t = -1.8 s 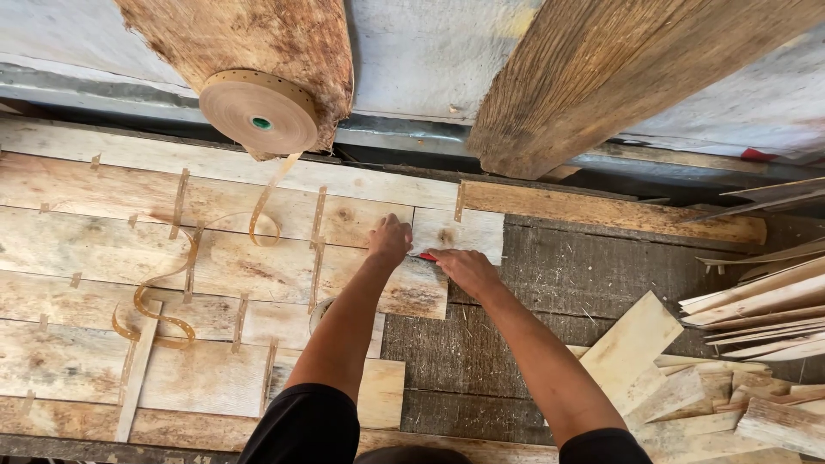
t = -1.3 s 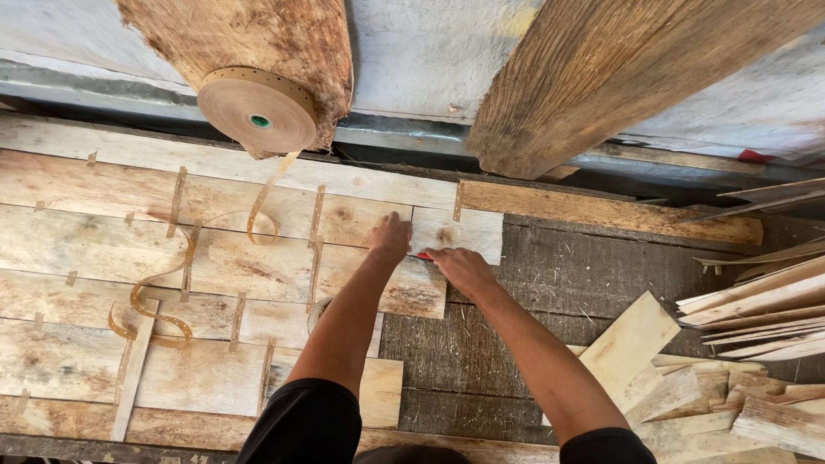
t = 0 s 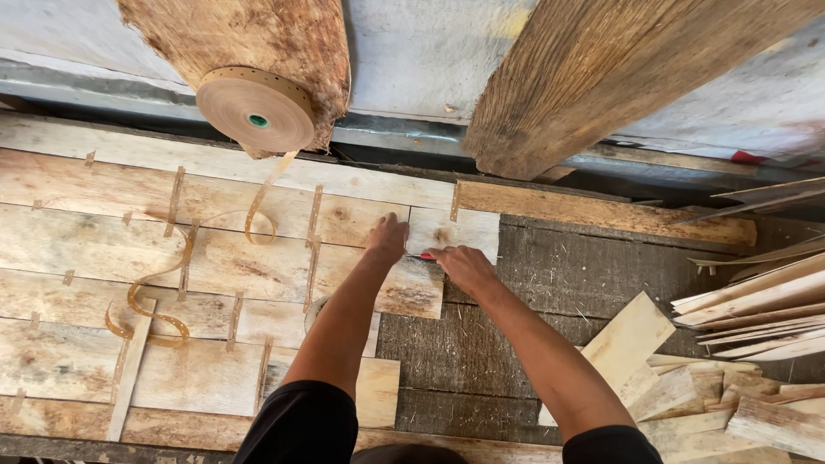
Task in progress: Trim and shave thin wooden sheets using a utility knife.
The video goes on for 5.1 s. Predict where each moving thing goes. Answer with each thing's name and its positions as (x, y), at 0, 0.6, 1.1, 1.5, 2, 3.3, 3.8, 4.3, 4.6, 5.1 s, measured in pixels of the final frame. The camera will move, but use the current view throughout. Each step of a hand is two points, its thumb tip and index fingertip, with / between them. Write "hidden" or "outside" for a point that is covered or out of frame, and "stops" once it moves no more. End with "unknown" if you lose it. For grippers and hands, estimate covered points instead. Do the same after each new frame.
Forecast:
red utility knife: (428, 256) (427, 257) (428, 256) (429, 258) (433, 259) (452, 265) (423, 254) stops
right hand: (446, 261)/(430, 247) (444, 262)/(427, 245) (446, 260)/(429, 245) (453, 259)/(430, 247) (458, 258)/(435, 247) (458, 272)/(454, 258) (440, 259)/(424, 244) stops

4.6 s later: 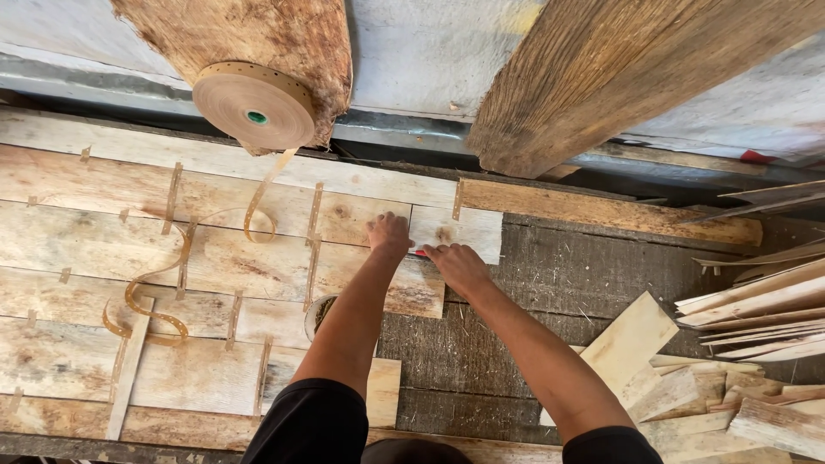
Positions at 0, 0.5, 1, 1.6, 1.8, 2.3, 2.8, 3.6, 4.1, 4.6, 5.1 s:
red utility knife: (423, 253) (414, 247) (420, 249) (427, 254) (432, 257) (445, 264) (455, 263) (478, 269) (493, 273) (514, 276) (519, 277)
right hand: (448, 257)/(427, 243) (448, 254)/(426, 241) (456, 252)/(432, 241) (465, 257)/(438, 243) (464, 256)/(439, 244) (471, 262)/(449, 246) (477, 262)/(453, 246) (495, 262)/(471, 249) (504, 265)/(480, 250) (522, 265)/(494, 252) (522, 270)/(496, 253)

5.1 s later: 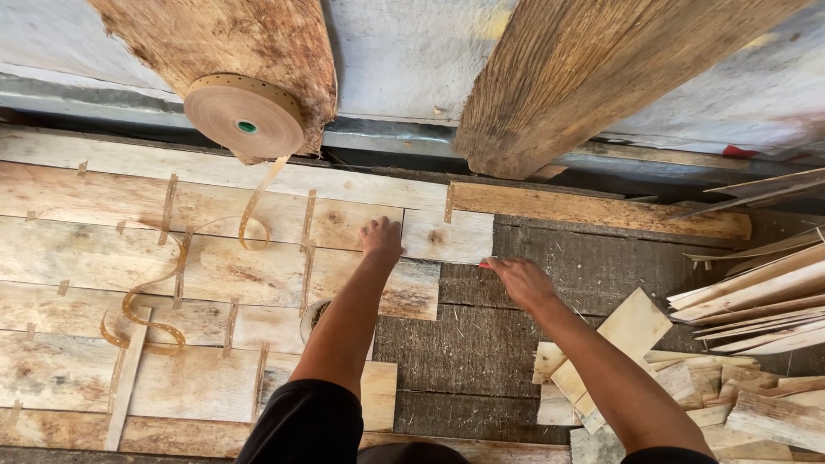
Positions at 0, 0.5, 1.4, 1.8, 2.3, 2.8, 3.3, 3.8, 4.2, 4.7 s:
red utility knife: (486, 266) (518, 275) (500, 317) stops
thin wood sliver: hidden hidden hidden hidden (434, 259) (440, 261) (454, 285) (419, 271) (414, 262) (409, 258)
left hand: (405, 253)/(396, 228) (405, 254)/(395, 229) (405, 262)/(396, 240) (404, 263)/(395, 240) (403, 263)/(397, 239) (403, 263)/(396, 239) (403, 251)/(393, 236) (395, 260)/(396, 252) (404, 273)/(400, 267) (391, 269)/(389, 259)
right hand: (514, 269)/(489, 253) (543, 272)/(519, 259) (450, 271)/(449, 256) (456, 260)/(445, 255) (453, 267)/(451, 255) (471, 266)/(467, 256) (477, 287)/(477, 287) (445, 290)/(444, 289) (422, 267)/(430, 260) (418, 265)/(424, 258)

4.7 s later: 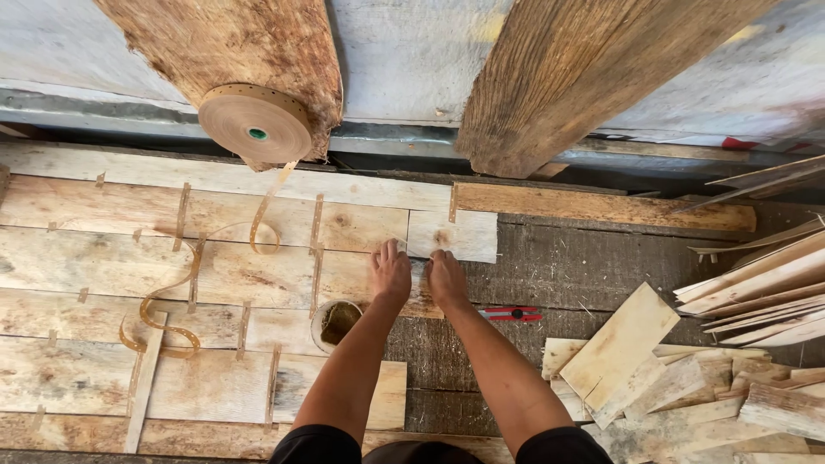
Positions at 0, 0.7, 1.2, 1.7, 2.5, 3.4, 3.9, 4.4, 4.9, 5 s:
red utility knife: (509, 313) (509, 313) (618, 308) (706, 216) (650, 206) (634, 208) (642, 204) (650, 210) (626, 213) (626, 214)
thin wood sliver: (418, 259) (424, 305) (422, 277) stops
left hand: (400, 270)/(398, 260) (423, 292)/(420, 297) (477, 257)/(479, 229) (464, 258)/(480, 229) stops
right hand: (427, 264)/(432, 258) (478, 302)/(478, 295) (512, 307)/(514, 295) (511, 256)/(522, 244) (494, 244)/(514, 223) (495, 243)/(514, 221) (496, 242)/(514, 220) (499, 253)/(516, 232) (490, 248)/(510, 227) (491, 250)/(509, 231)

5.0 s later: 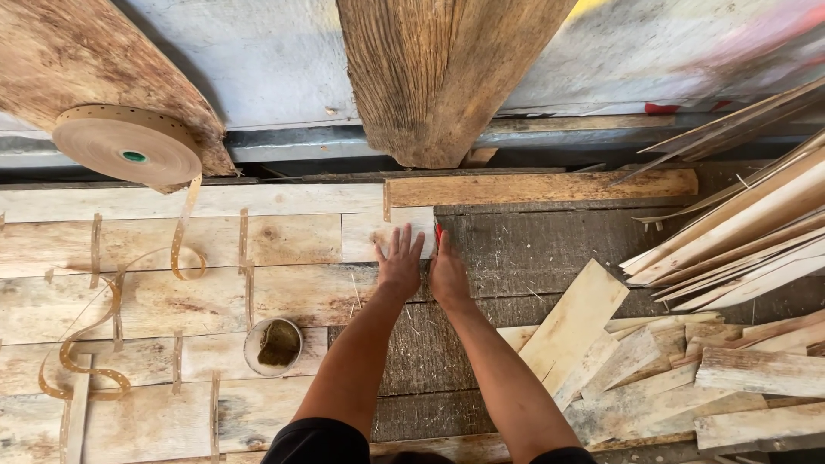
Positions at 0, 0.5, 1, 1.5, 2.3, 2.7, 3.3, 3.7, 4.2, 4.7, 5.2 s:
red utility knife: (438, 237) (446, 277) (450, 246) (437, 249) (441, 246) (438, 252) (439, 259) (441, 273) (449, 248) (438, 248) (473, 310)
right hand: (433, 252)/(451, 229) (446, 296)/(458, 272) (446, 266)/(462, 242) (435, 272)/(449, 246) (437, 266)/(454, 241) (435, 273)/(450, 246) (436, 280)/(451, 253) (437, 297)/(452, 269) (443, 267)/(460, 242) (435, 268)/(450, 242) (472, 328)/(483, 311)

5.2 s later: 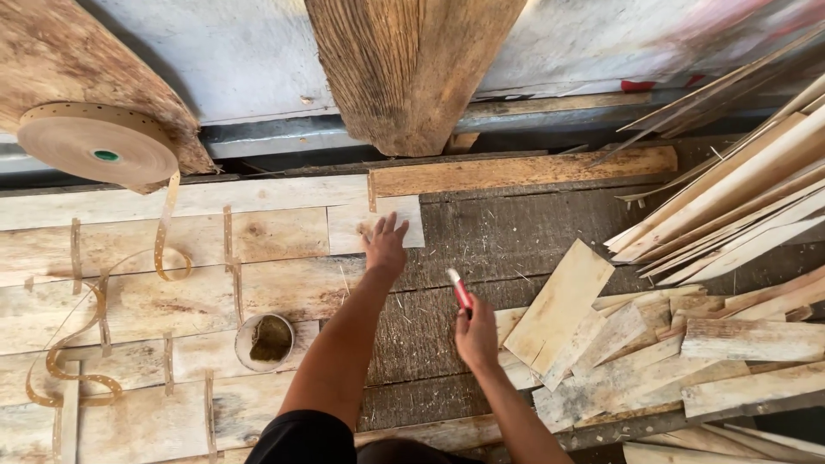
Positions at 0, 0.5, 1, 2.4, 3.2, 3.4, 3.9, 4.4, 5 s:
red utility knife: (462, 294) (477, 306) stops
thin wood sliver: (346, 281) (360, 327) hidden (365, 412) (362, 417) (366, 420) (375, 437) (373, 446) (368, 451)
left hand: (387, 250)/(407, 222) (348, 270)/(344, 265) (337, 287)/(333, 291) (355, 363)/(352, 365) (353, 380)/(348, 379) (357, 382)/(353, 382) (364, 395)/(358, 396) (364, 408)/(360, 408) (359, 414)/(355, 415)
right hand: (461, 312)/(472, 295) (450, 268)/(451, 252) (431, 268)/(434, 268) (394, 309)/(401, 300) (407, 308)/(411, 305) (403, 328)/(403, 327) (408, 329)/(406, 333) (407, 327)/(407, 324) (400, 325)/(403, 324)

